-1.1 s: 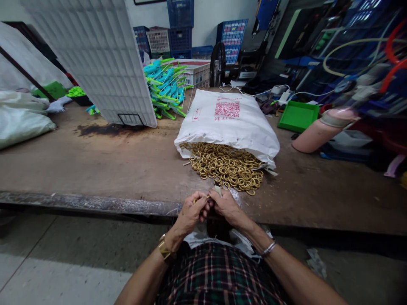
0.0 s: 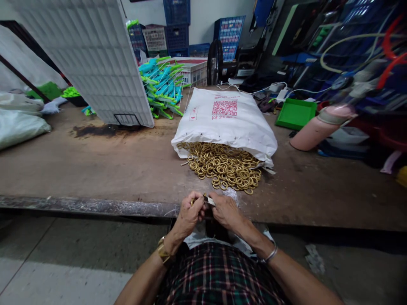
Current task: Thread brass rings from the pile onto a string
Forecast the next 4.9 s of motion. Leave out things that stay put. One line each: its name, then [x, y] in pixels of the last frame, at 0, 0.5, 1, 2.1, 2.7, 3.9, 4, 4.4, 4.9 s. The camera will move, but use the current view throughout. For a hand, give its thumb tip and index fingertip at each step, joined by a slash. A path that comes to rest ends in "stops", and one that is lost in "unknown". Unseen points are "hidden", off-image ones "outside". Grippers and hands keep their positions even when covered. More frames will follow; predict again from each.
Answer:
small white-handled snips: [210, 201] [218, 183] [218, 182] [224, 190] [220, 192] [216, 193] [216, 192] [215, 199] [216, 193]
small bunch of brass rings: [196, 202] [199, 215] [198, 214] [198, 200] [199, 202] [201, 211] [200, 211] [199, 204] [198, 213]
single brass ring: hidden [215, 185] [216, 187] [212, 194] [209, 199] [207, 199] [207, 199] [206, 195] hidden
left hand: [205, 197]/[203, 204] [204, 198]/[206, 205] [204, 199]/[206, 197] [206, 194]/[210, 194] [206, 199]/[213, 198] [208, 197]/[207, 202] [208, 197]/[207, 203] [206, 195]/[204, 202] [211, 207]/[208, 215]
right hand: [215, 205]/[209, 202] [221, 186]/[218, 182] [220, 186]/[217, 181] [214, 192]/[214, 197] [212, 196]/[212, 198] [209, 191]/[211, 201] [209, 191]/[211, 201] [212, 200]/[211, 205] [221, 199]/[216, 196]

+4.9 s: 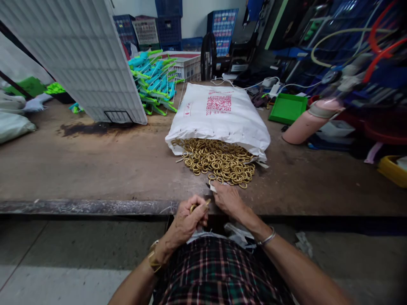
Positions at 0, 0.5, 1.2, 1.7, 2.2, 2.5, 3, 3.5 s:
small white-handled snips: [212, 188] [221, 185] [212, 185] [219, 184] [222, 184] [216, 186] [217, 186] [210, 195]
small bunch of brass rings: [194, 208] [199, 234] hidden hidden hidden hidden hidden hidden
small bunch of brass rings: hidden hidden hidden [214, 185] [209, 188] [206, 191] [207, 194] [203, 193]
left hand: [207, 203]/[204, 211] [209, 220]/[208, 223] [219, 225]/[222, 224] [206, 189]/[205, 190] [209, 189]/[211, 193] [208, 192]/[212, 196] [209, 191]/[208, 197] [207, 190]/[204, 195]
right hand: [217, 194]/[212, 191] [219, 185]/[217, 189] [214, 188]/[211, 184] [216, 185]/[214, 186] [212, 186]/[214, 190] [209, 187]/[212, 192] [211, 188]/[212, 193] [213, 198]/[209, 197]

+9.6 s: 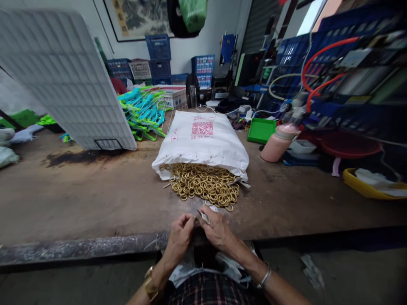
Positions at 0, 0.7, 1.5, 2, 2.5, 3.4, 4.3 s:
small white-handled snips: [203, 216] [207, 210] [199, 222] [199, 222] [198, 223] [199, 189] [205, 202]
small bunch of brass rings: [193, 218] [198, 222] [191, 219] [189, 223] [190, 219] [181, 241] [184, 219]
left hand: [195, 217]/[195, 226] [199, 219]/[197, 226] [193, 218]/[193, 219] [193, 220]/[192, 224] [193, 220]/[191, 223] [187, 225]/[188, 223] [192, 217]/[194, 211]
right hand: [200, 217]/[198, 218] [200, 211]/[203, 218] [206, 227]/[200, 223] [206, 223]/[201, 220] [204, 225]/[199, 222] [201, 190]/[203, 189] [200, 206]/[200, 209]

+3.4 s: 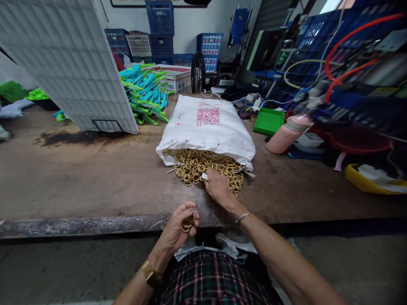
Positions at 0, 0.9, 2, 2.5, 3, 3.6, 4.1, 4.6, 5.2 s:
small white-handled snips: [204, 176] [210, 188] [206, 192] [204, 191] [204, 192] [204, 191] [200, 198] [199, 200] [197, 202]
small bunch of brass rings: [188, 224] [190, 204] [195, 202] [194, 202] [193, 202] [191, 201] [191, 206] [189, 200] [170, 211]
left hand: [194, 209]/[195, 207] [198, 202]/[200, 196] [198, 197]/[196, 202] [196, 196]/[196, 203] [196, 196]/[195, 202] [193, 195]/[194, 201] [190, 193]/[189, 199] [193, 197]/[191, 203] [174, 193]/[174, 199]
right hand: [206, 177]/[207, 176] [206, 192]/[204, 195] [200, 194]/[202, 200] [199, 192]/[202, 200] [196, 192]/[201, 199] [197, 191]/[199, 199] [200, 201]/[196, 203] [202, 204]/[196, 203] [192, 207]/[196, 202]

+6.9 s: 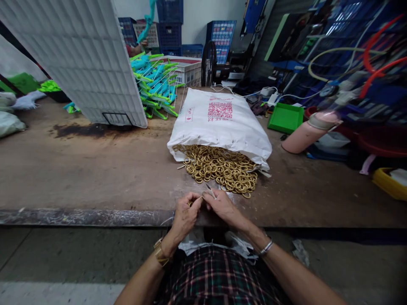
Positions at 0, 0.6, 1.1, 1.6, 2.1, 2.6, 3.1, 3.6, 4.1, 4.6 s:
small white-handled snips: [212, 192] [213, 191] [213, 192] [208, 200] [208, 202] [208, 188] [197, 179] [217, 185] [217, 191] [213, 191]
small bunch of brass rings: [193, 202] [198, 206] [198, 210] [199, 208] [196, 207] [194, 217] [188, 215] [191, 211] [194, 200] [193, 202]
single brass ring: hidden hidden hidden hidden hidden hidden hidden [209, 184] [206, 194] [203, 195]
left hand: [204, 198]/[203, 203] [203, 197]/[202, 202] [204, 198]/[204, 205] [203, 198]/[203, 205] [204, 200]/[202, 207] [199, 199]/[200, 206] [193, 199]/[196, 200] [196, 195]/[194, 201] [204, 190]/[205, 193] [204, 195]/[202, 202]
right hand: [204, 194]/[208, 204] [206, 193]/[208, 202] [206, 193]/[206, 200] [210, 205]/[205, 206] [212, 207]/[206, 202] [210, 192]/[205, 188] [201, 183]/[198, 179] [209, 183]/[210, 190] [206, 192]/[209, 198] [204, 193]/[206, 197]

